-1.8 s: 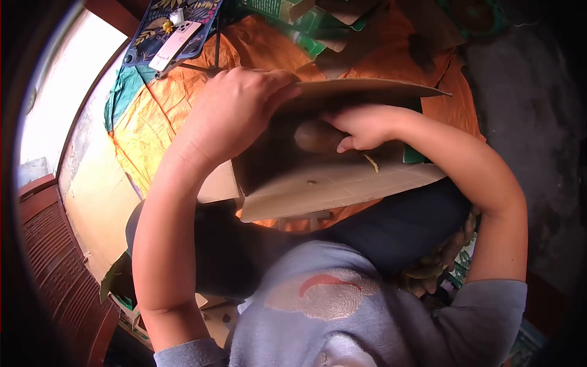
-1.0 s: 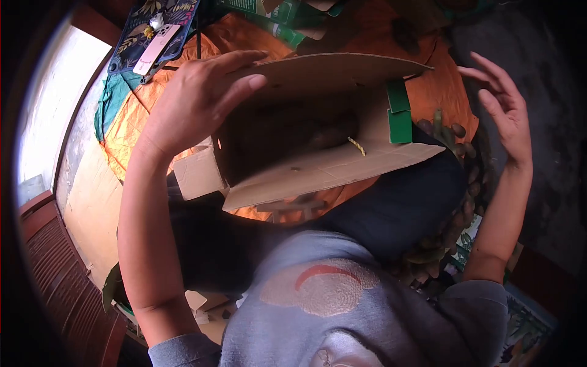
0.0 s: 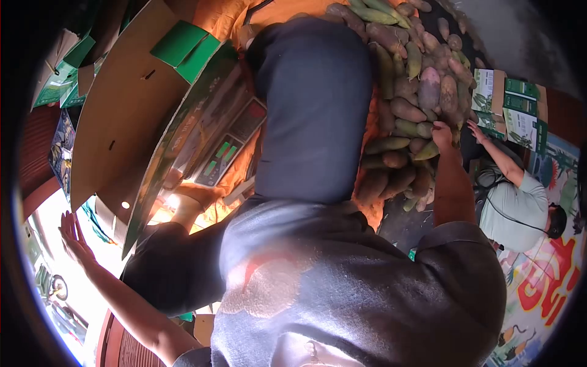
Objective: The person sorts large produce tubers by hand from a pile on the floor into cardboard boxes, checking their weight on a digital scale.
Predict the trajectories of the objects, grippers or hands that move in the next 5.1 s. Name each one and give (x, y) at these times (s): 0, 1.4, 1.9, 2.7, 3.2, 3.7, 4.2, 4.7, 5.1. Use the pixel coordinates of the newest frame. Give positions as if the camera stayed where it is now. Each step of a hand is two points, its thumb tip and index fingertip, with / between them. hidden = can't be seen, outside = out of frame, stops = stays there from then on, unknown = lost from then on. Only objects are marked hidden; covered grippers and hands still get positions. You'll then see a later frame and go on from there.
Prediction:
open cardboard box with green print: (156, 128) (156, 128) (156, 128) (162, 139) (157, 136) stops
plump reddish-brown tuber: hidden hidden (425, 33) (178, 117) (190, 97) stops
left hand: (58, 228)/(63, 213) (67, 249)/(67, 235) (40, 217)/(45, 195) (70, 186)/(74, 185) (73, 182)/(73, 175) (53, 215)/(57, 197) (63, 226)/(67, 215) (69, 240)/(71, 228) (63, 238)/(65, 225)
right hand: (432, 128)/(435, 120) (400, 118)/(401, 98) (421, 38)/(442, 30) (131, 160)/(127, 121) unknown

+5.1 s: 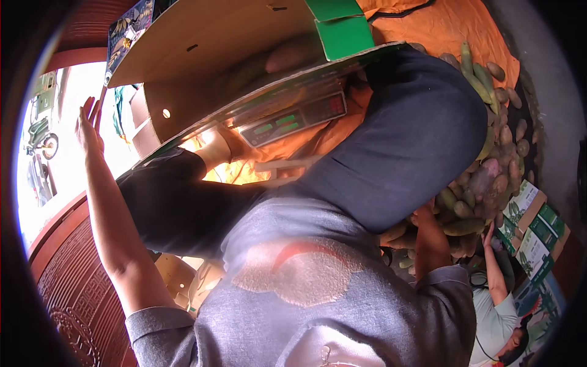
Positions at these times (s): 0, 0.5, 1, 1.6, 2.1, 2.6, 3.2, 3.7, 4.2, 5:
open cardboard box with green print: (248, 69) (248, 69) (241, 81) (241, 91) (237, 80) (237, 80) (237, 80) (237, 80) (224, 76) (229, 75)
thick olive-green tuber: hidden hidden hidden (236, 100) (255, 98) stops
oblong pinkish-tan tuber: hidden hidden hidden hidden hidden hidden hidden (483, 168) outside (213, 77)
left hand: (80, 109)/(90, 97) (78, 59)/(96, 41) (129, 64)/(135, 57) (130, 70)/(131, 71) (87, 72)/(112, 52) (75, 112)/(88, 96) (74, 127)/(86, 107) (58, 98)/(73, 74) (114, 65)/(125, 56) (117, 69)/(129, 62)
right hand: (416, 208)/(421, 195) (488, 140)/(487, 137) unknown

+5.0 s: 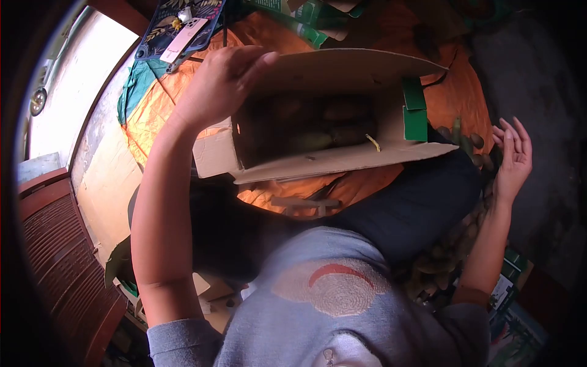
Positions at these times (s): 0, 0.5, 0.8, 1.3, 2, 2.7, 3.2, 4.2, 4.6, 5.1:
long pale green tuber: hidden hidden (437, 265) (434, 267) (437, 248) (407, 97) (338, 117) (349, 138) stops
left hand: (274, 58)/(265, 57) (224, 22)/(244, 25) (170, 34)/(185, 29) (128, 67)/(141, 62) (141, 51)/(158, 44) (273, 53)/(264, 53) (272, 61)/(266, 63) (202, 32)/(227, 30) (162, 40)/(185, 32) (147, 54)/(159, 47)
right hand: (509, 130)/(512, 117) (438, 228)/(440, 222) (433, 264)/(435, 263) (423, 266)/(421, 266) (447, 245)/(438, 241) (467, 132)/(473, 94) (352, 108)/(345, 101) (513, 139)/(516, 127) (434, 211)/(436, 204) (383, 235)/(382, 231)

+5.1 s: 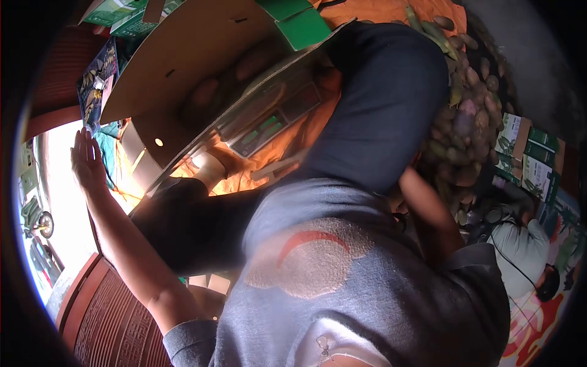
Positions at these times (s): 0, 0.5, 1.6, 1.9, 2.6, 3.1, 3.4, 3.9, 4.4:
large tapered tan tuber: hidden hidden hidden (448, 177) outside (205, 100) (219, 105) stops
left hand: (72, 147)/(79, 133) (72, 155)/(78, 139) (79, 164)/(80, 159) (77, 163)/(77, 155) (81, 92)/(98, 79) (107, 92)/(115, 89) (112, 89)/(117, 84) (69, 130)/(83, 112) (75, 162)/(82, 146)
right hand: (380, 160)/(378, 156) (373, 173)/(370, 169) (463, 176)/(459, 176) (462, 178)/(457, 176) (495, 49)/(474, 33) (189, 81)/(212, 77) (191, 54)/(188, 42) (448, 82)/(446, 70) (372, 178)/(368, 181)

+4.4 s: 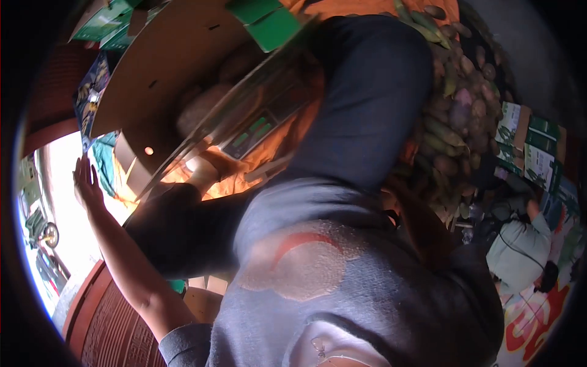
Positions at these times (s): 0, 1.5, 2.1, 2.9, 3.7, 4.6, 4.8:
slender dark green tuber: hidden hidden (424, 131) (372, 151) (383, 123) stops
tapered light green tuber: (449, 79) (449, 79) (449, 79) (449, 79) (449, 79) (445, 87) (417, 101)
left hand: (73, 173)/(79, 158) (77, 193)/(81, 179) (70, 183)/(73, 169) (70, 175)/(75, 162) (73, 179)/(78, 168) stops
right hand: (366, 174)/(362, 178) (443, 142)/(452, 130) (424, 143)/(434, 133) (367, 161)/(374, 148) (395, 117)/(398, 104) (424, 97)/(425, 98) (393, 115)/(394, 118)

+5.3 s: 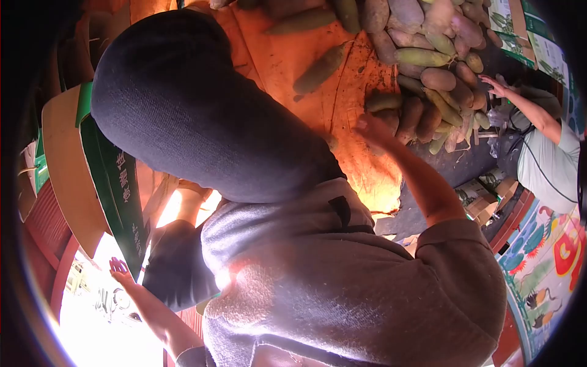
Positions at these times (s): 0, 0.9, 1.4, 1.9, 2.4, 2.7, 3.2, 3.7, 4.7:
stubby rough brown tuber: (385, 121) (336, 101) (336, 101) (336, 101) (336, 101) (336, 101) (336, 101) (336, 101) hidden
small brown tuber: (428, 123) (428, 123) (431, 116) (355, 86) (319, 90) (311, 97) (298, 106) (298, 106) hidden
elongated reddish-brown tuber: (409, 119) (409, 119) (409, 119) (409, 119) (409, 119) (409, 119) (408, 114) (355, 90) hidden
thick rough brown tuber: (382, 132) (382, 132) (382, 132) (382, 132) (382, 132) (382, 132) (382, 132) (366, 134) hidden
oblong green tuber: (422, 58) (422, 58) (422, 58) (422, 58) (422, 58) (422, 58) (422, 58) (422, 58) (397, 71)
left hand: (108, 269)/(109, 258) (106, 270)/(105, 258) (104, 271)/(102, 259) (105, 273)/(102, 260) (105, 271)/(103, 258) (105, 271)/(103, 259) (103, 268)/(102, 256) (104, 269)/(103, 257) (95, 279)/(91, 268)
right hand: (354, 130)/(358, 123) (364, 102)/(382, 86) (421, 118)/(439, 125) (346, 92)/(367, 87) (321, 103)/(337, 80) (383, 113)/(395, 92) (396, 116)/(415, 123) (344, 99)/(367, 102) (400, 62)/(412, 54)

